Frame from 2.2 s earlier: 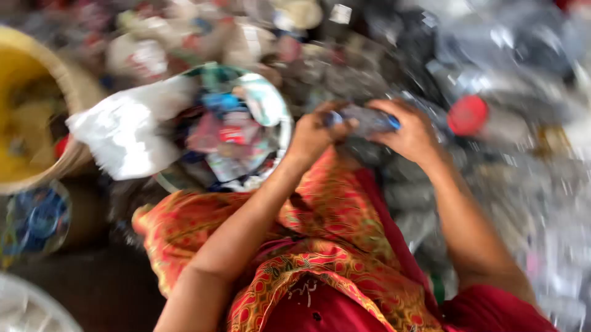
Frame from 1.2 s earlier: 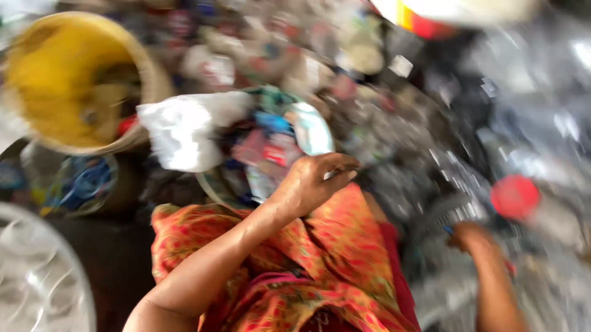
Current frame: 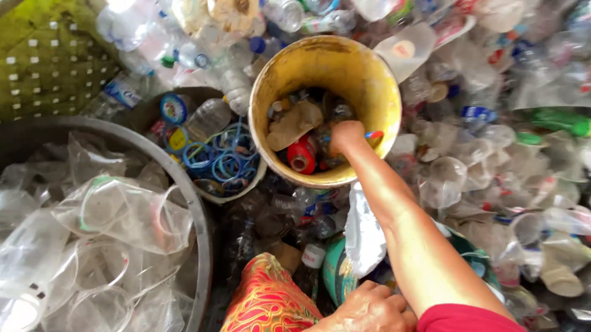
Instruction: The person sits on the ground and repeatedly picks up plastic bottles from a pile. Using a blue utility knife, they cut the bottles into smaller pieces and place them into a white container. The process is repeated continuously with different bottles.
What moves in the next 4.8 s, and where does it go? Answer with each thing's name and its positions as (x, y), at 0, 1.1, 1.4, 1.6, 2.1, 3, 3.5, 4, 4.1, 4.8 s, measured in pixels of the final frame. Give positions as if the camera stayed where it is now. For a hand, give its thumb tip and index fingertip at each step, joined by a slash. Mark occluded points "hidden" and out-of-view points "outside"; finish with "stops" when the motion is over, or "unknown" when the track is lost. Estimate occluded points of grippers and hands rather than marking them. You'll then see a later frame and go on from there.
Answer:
blue utility knife: (371, 136) outside (550, 323) (510, 320) (481, 276) (521, 297) (492, 292) (502, 300) (506, 301) (516, 292)
clear water bottle with blue top: (325, 140) (559, 295) (522, 255) (464, 268) (469, 274) (469, 297) (463, 255) (464, 314) (458, 313) (464, 290)
colorful bottle label: hidden (587, 280) (543, 244) (478, 257) (487, 283) (479, 296) (468, 309) hidden hidden hidden
dark blue bottle cap: hidden outside (549, 190) (464, 196) (491, 225) (485, 234) (448, 187) (506, 259) (501, 258) (513, 245)
yellow bucket: (325, 111) (325, 111) (325, 111) (325, 111) (325, 111) (325, 111) (325, 111) (325, 111) (325, 111) (303, 125)
left hand: (402, 324)/(402, 320) (508, 279)/(492, 262) (514, 251)/(475, 222) (474, 216)/(465, 208) (508, 247)/(492, 231) (500, 249)/(480, 239) (469, 204)/(456, 194) (514, 270)/(489, 254) (495, 256)/(474, 256) (326, 163)/(324, 165)
right hand: (338, 154)/(342, 140) outside/(567, 329) (538, 327)/(537, 326) (490, 296)/(490, 293) (477, 280)/(475, 271) (502, 284)/(503, 287) (485, 310)/(477, 303) (462, 309)/(495, 263) (469, 308)/(480, 272) (473, 281)/(492, 252)

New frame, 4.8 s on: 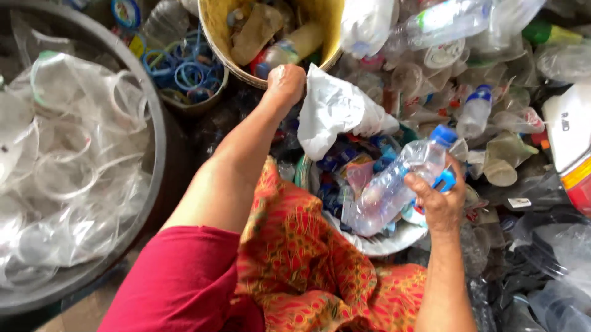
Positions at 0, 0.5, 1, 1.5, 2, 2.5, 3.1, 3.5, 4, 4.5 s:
blue utility knife: (441, 184) (453, 193) (453, 191) (466, 195) (465, 187) (367, 83) (358, 122) (477, 331) outside outside
clear water bottle with blue top: (397, 184) (409, 189) (409, 181) (422, 190) (368, 188) (309, 149) (306, 92) (476, 269) outside hidden
dark blue bottle cap: (444, 136) (466, 144) (472, 141) (486, 140) (413, 107) (336, 71) hidden hidden hidden hidden
yellow bucket: (272, 35) (253, 53) (250, 41) (273, 19) stops
left hand: (295, 82)/(295, 84) (274, 140)/(273, 140) (277, 123)/(275, 120) (428, 161)/(427, 111) (425, 207)/(433, 169) (315, 94)/(310, 85) (286, 34)/(286, 32) (422, 229)/(421, 209) outside (477, 283)/(479, 267)
right hand: (405, 174)/(430, 151) (419, 179)/(445, 157) (425, 174)/(457, 150) (438, 179)/(465, 154) (445, 173)/(461, 201) (344, 78)/(334, 56) (330, 143)/(335, 107) (455, 303)/(467, 305) outside outside

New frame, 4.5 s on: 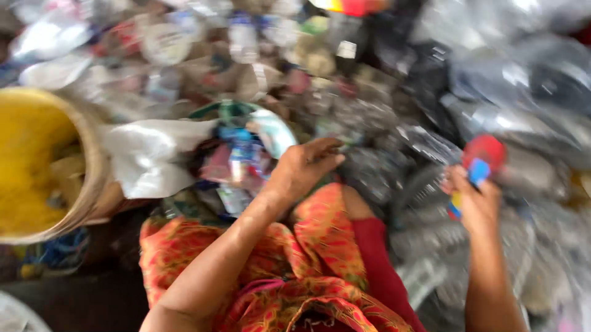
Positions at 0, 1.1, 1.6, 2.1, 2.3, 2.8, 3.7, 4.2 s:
blue utility knife: (471, 183) (227, 61) (97, 101) (52, 154) (104, 164) (206, 160) (235, 143) (268, 150)
clear Aqua bottle: hidden (193, 117) (193, 199) (80, 203) (127, 187) (188, 159) (215, 179) (138, 153)
white and red Aqua label: hidden hidden (175, 219) (59, 207) (104, 218) (172, 183) (188, 197) (243, 171)
pale blue bottle cap: hidden (158, 66) (119, 136) hidden hidden hidden hidden hidden
left hand: (337, 162)/(337, 144) (194, 120)/(163, 105) (144, 199)/(147, 163) (29, 216)/(14, 202) (40, 195)/(50, 167) (144, 135)/(147, 133) (138, 145)/(151, 139) (44, 148)/(44, 143)
right hand: (457, 173)/(455, 172) (204, 76)/(225, 83) (92, 143)/(119, 126) (7, 171)/(38, 169) (119, 206)/(75, 169) (201, 168)/(205, 158) (211, 150)/(223, 155) (277, 173)/(273, 148)

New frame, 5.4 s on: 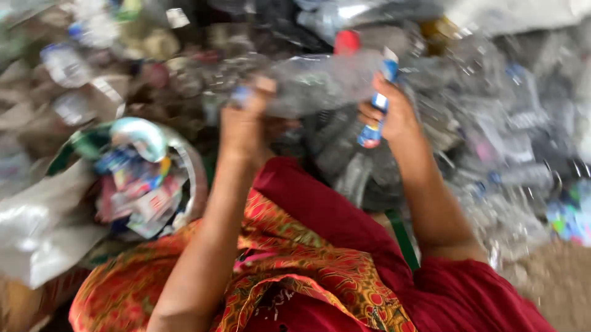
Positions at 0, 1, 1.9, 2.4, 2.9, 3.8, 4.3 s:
blue utility knife: (380, 101) (242, 49) (81, 40) outside outside (18, 200) (70, 202)
slim clear Pristine bottle: hidden hidden (3, 75) (13, 210) outside outside outside
teal Pristine label: hidden hidden (35, 70) (30, 152) (20, 298) outside (8, 227)
left hand: (267, 79)/(261, 86) (198, 139)/(194, 121) (66, 147)/(76, 143) (76, 159)/(6, 169) outside outside outside
right hand: (381, 73)/(380, 90) (236, 58)/(237, 60) (111, 78)/(107, 62) outside/(23, 132) outside (27, 207)/(22, 202) (79, 211)/(77, 203)

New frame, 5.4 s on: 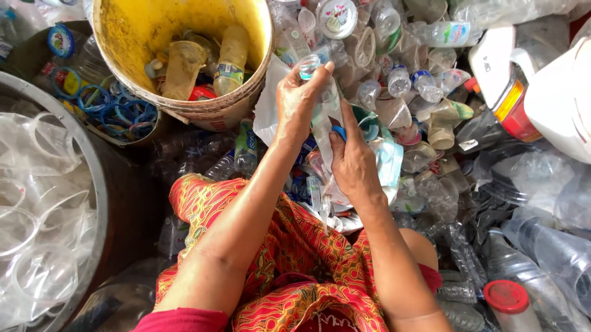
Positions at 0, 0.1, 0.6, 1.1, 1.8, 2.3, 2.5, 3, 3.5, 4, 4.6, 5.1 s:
blue utility knife: (339, 133) (341, 131) (365, 137) (377, 130) (379, 147) (448, 245) outside outside (446, 204) (432, 67) (432, 159) (446, 184)
slim clear Pristine bottle: (325, 115) (325, 118) (335, 129) (344, 142) (317, 109) (425, 206) (465, 330) outside hidden hidden hidden hidden
teal Pristine label: (323, 109) (324, 111) (339, 117) (348, 128) (348, 157) (360, 180) (365, 189) (365, 189) (365, 189) (365, 189) hidden hidden
clear mineral water bottle: (445, 34) (445, 34) (445, 34) (445, 34) hidden hidden hidden hidden hidden (461, 70) (399, 176) (395, 293)
light blue bottle cap: hidden hidden hidden hidden hidden hidden hidden hidden hidden hidden (404, 107) (421, 201)
pale blue and green label: (452, 33) (452, 33) (452, 33) (452, 33) hidden hidden hidden hidden hidden (466, 71) (401, 200) outside
left hand: (329, 65)/(323, 70) (330, 68)/(323, 74) (350, 79)/(341, 82) (340, 68)/(354, 81) (272, 40)/(286, 46) (435, 164)/(431, 167) (460, 298)/(450, 304) outside (413, 219)/(411, 211) (341, 183)/(346, 183) (407, 149)/(388, 140) (395, 254)/(397, 215)
right hand: (333, 129)/(343, 97) (333, 133)/(341, 103) (341, 132)/(350, 125) (354, 132)/(354, 137) (363, 159)/(371, 149) (432, 269)/(436, 232) outside outside (439, 202)/(436, 203) (440, 73)/(441, 64) (407, 153)/(414, 166) (452, 237)/(399, 197)

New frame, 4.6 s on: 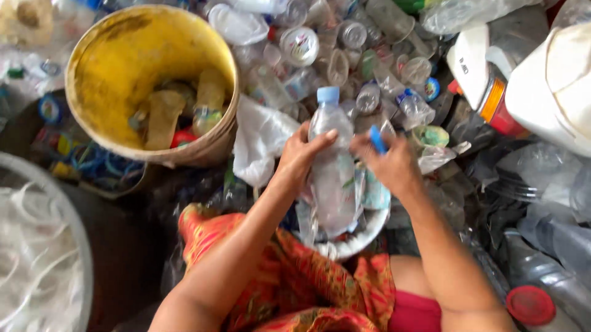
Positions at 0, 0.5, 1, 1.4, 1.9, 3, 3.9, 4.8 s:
blue utility knife: (378, 141) (335, 157) (248, 115) (296, 170) (333, 187) (410, 214) outside (366, 90)
clear mineral water bottle: (332, 164) (297, 276) (201, 156) (263, 150) (293, 171) (351, 164) hidden hidden
light blue bottle cap: (328, 95) (319, 181) hidden hidden hidden hidden hidden hidden
pale blue and green label: (338, 189) (297, 327) (220, 180) (271, 179) (302, 197) hidden hidden (297, 242)
left hand: (339, 135)/(328, 132) (316, 246)/(321, 203) (178, 143)/(177, 129) (261, 138)/(249, 118) (290, 135)/(282, 129) (333, 153)/(340, 138) outside (292, 184)/(303, 184)
right hand: (350, 140)/(364, 152) (346, 212)/(309, 183) (238, 104)/(240, 92) (296, 182)/(301, 172) (304, 190)/(324, 177) (372, 238)/(384, 203) outside (351, 97)/(364, 105)

